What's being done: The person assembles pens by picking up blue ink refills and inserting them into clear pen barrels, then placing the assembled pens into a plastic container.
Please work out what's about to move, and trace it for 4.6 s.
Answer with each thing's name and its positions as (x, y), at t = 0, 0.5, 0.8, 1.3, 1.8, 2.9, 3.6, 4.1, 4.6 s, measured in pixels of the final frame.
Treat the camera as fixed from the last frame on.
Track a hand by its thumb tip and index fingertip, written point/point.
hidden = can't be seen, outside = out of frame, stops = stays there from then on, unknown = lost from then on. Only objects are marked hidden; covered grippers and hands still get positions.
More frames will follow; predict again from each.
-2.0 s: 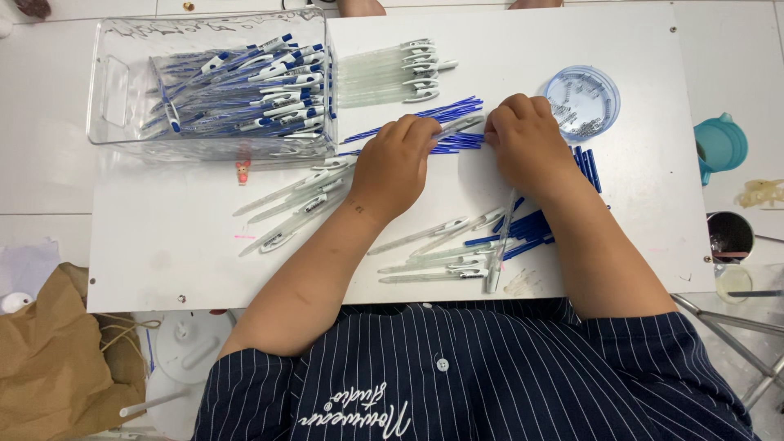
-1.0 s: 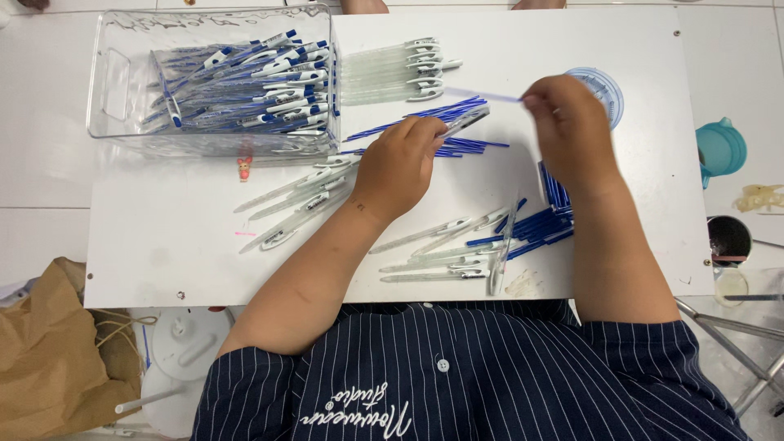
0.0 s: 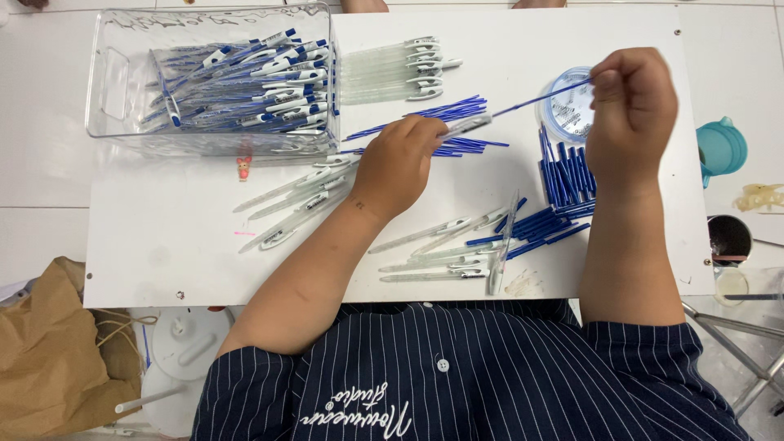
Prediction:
short blue pen plunger: hidden hidden (560, 158) (536, 115) (511, 121) (507, 120) (499, 124) hidden hidden
right hand: (608, 65)/(599, 77) (574, 103)/(580, 129) (565, 149)/(568, 156) (539, 120)/(538, 122) (511, 114)/(508, 112) (520, 117)/(522, 123) (502, 112)/(496, 120) (506, 107)/(502, 137) (508, 103)/(505, 158)

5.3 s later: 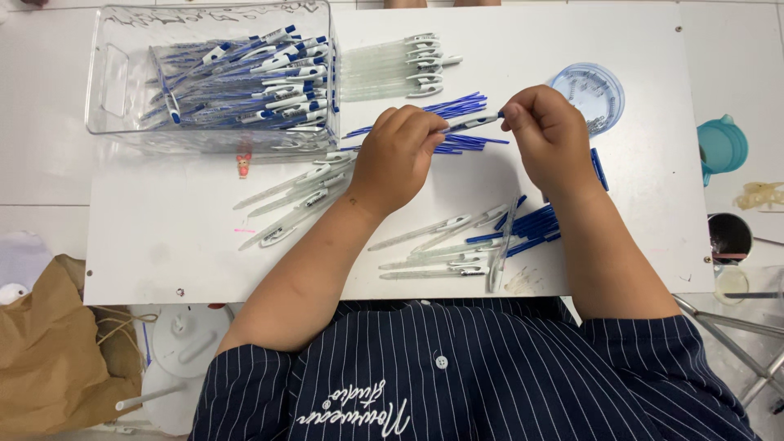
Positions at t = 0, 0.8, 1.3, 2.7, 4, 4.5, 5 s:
clear pen barrel with white clip: (446, 130) (287, 47) hidden hidden hidden hidden hidden
short blue pen plunger: (500, 115) (339, 34) hidden hidden hidden hidden hidden
bunch of clear pen barrels: (447, 250) (447, 250) (447, 250) (434, 224) (430, 206) stops
clear pen barrel with white clip: hidden hidden hidden hidden (428, 107) (451, 128) (457, 135)
left hand: (439, 131)/(442, 127) (267, 81)/(288, 45) (456, 153)/(445, 137) (475, 262)/(456, 243) (423, 123)/(420, 129) (439, 135)/(451, 127) (450, 146)/(455, 138)
right hand: (512, 98)/(505, 114) (611, 81)/(583, 65) (592, 80)/(587, 76) (610, 74)/(620, 63) (585, 89)/(576, 85) (542, 118)/(539, 121) (516, 134)/(515, 108)

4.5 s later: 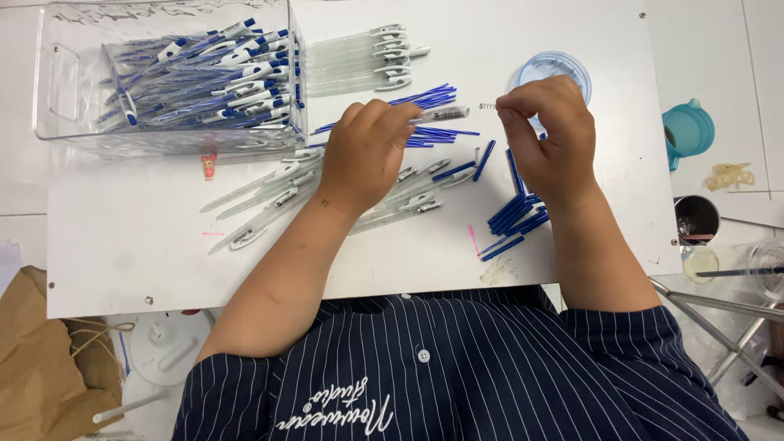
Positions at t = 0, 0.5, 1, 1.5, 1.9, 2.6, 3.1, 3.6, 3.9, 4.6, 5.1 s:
clear pen barrel with white clip: (416, 119) (424, 126) (417, 120) (410, 117) (409, 116) (409, 115) (412, 116) (413, 117) (421, 127) (429, 132) (430, 134)
thin blue ink refill: hidden (435, 130) (438, 127) (483, 84) (510, 89) hidden hidden hidden hidden hidden hidden
short blue pen plunger: (484, 160) (484, 160) (484, 160) (484, 160) (484, 160) (484, 160) (482, 162) (499, 125) (487, 110) (475, 125) (393, 73)
left hand: (405, 126)/(416, 117) (418, 137)/(422, 129) (410, 131)/(412, 119) (406, 130)/(409, 122) (403, 128)/(407, 117) (403, 123)/(408, 112) (405, 125)/(407, 115) (406, 129)/(410, 118) (415, 137)/(420, 129) (422, 140)/(430, 128) (420, 143)/(430, 132)
right hand: (506, 105)/(502, 109) (482, 123)/(479, 96) (483, 131)/(478, 124) (542, 90)/(534, 83) (588, 89)/(568, 85) (598, 77)/(566, 125) (506, 155)/(494, 140) (522, 122)/(509, 120) (515, 112)/(506, 109) (477, 122)/(473, 111) (484, 111)/(484, 136)

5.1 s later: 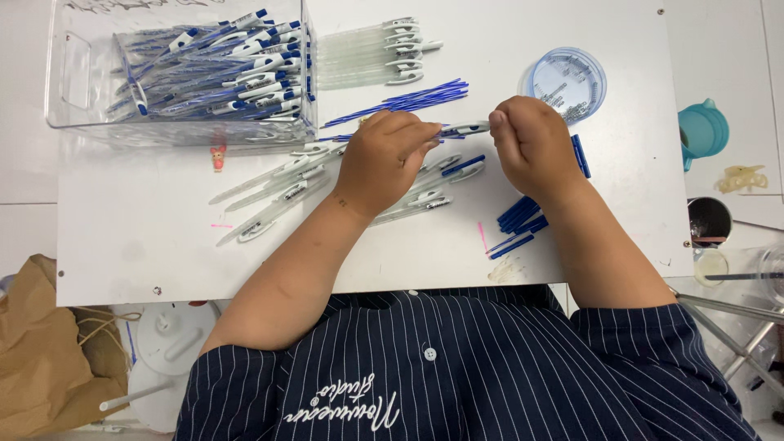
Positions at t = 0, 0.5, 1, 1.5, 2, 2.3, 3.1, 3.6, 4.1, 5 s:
clear pen barrel with white clip: (441, 131) (273, 32) hidden hidden hidden hidden hidden hidden hidden hidden
short blue pen plunger: (406, 68) (315, 8) hidden hidden hidden hidden hidden hidden hidden hidden
clear pen barrel with white clip: hidden hidden hidden hidden hidden (401, 175) (414, 158) (418, 154) (419, 159) (408, 139)
small metal spring: hidden hidden hidden hidden hidden hidden (565, 70) (461, 143) hidden hidden
left hand: (431, 139)/(441, 129) (260, 57)/(271, 25) (307, 85)/(320, 131) (368, 96)/(385, 59) (395, 122)/(419, 103) (432, 180)/(417, 171) (430, 158)/(430, 150) (450, 154)/(455, 134) (454, 160)/(458, 143) (423, 136)/(434, 112)
right hand: (497, 108)/(496, 133) (607, 58)/(593, 50) (628, 78)/(580, 113) (604, 59)/(618, 14) (615, 74)/(597, 60) (570, 85)/(564, 86) (571, 76)/(565, 68) (471, 145)/(460, 139) (474, 126)/(472, 123) (515, 124)/(512, 117)

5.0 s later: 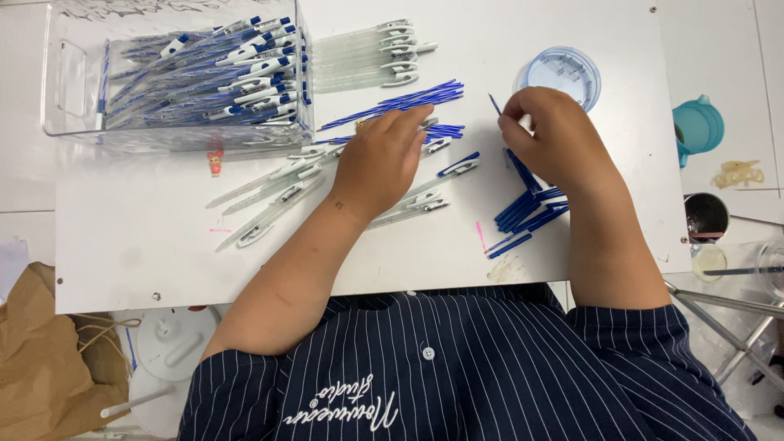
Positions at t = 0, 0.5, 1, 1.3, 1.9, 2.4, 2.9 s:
clear pen barrel with white clip: (402, 138) (409, 140) (419, 153) (404, 133) (417, 142) (422, 151) (423, 149)
thin blue ink refill: (506, 124) (508, 140) (481, 143) (484, 77) hidden hidden hidden
short blue pen plunger: hidden hidden hidden hidden (519, 157) (484, 132) (479, 137)
left hand: (416, 136)/(428, 112) (424, 138)/(443, 118) (438, 157)/(453, 136) (424, 129)/(431, 111) (437, 140)/(444, 122) (445, 153)/(447, 133) (442, 153)/(444, 135)
right hand: (509, 122)/(505, 115) (486, 137)/(475, 129) (492, 132)/(486, 96) (554, 74)/(549, 63) (522, 154)/(520, 147) (490, 133)/(486, 130) (480, 130)/(477, 126)

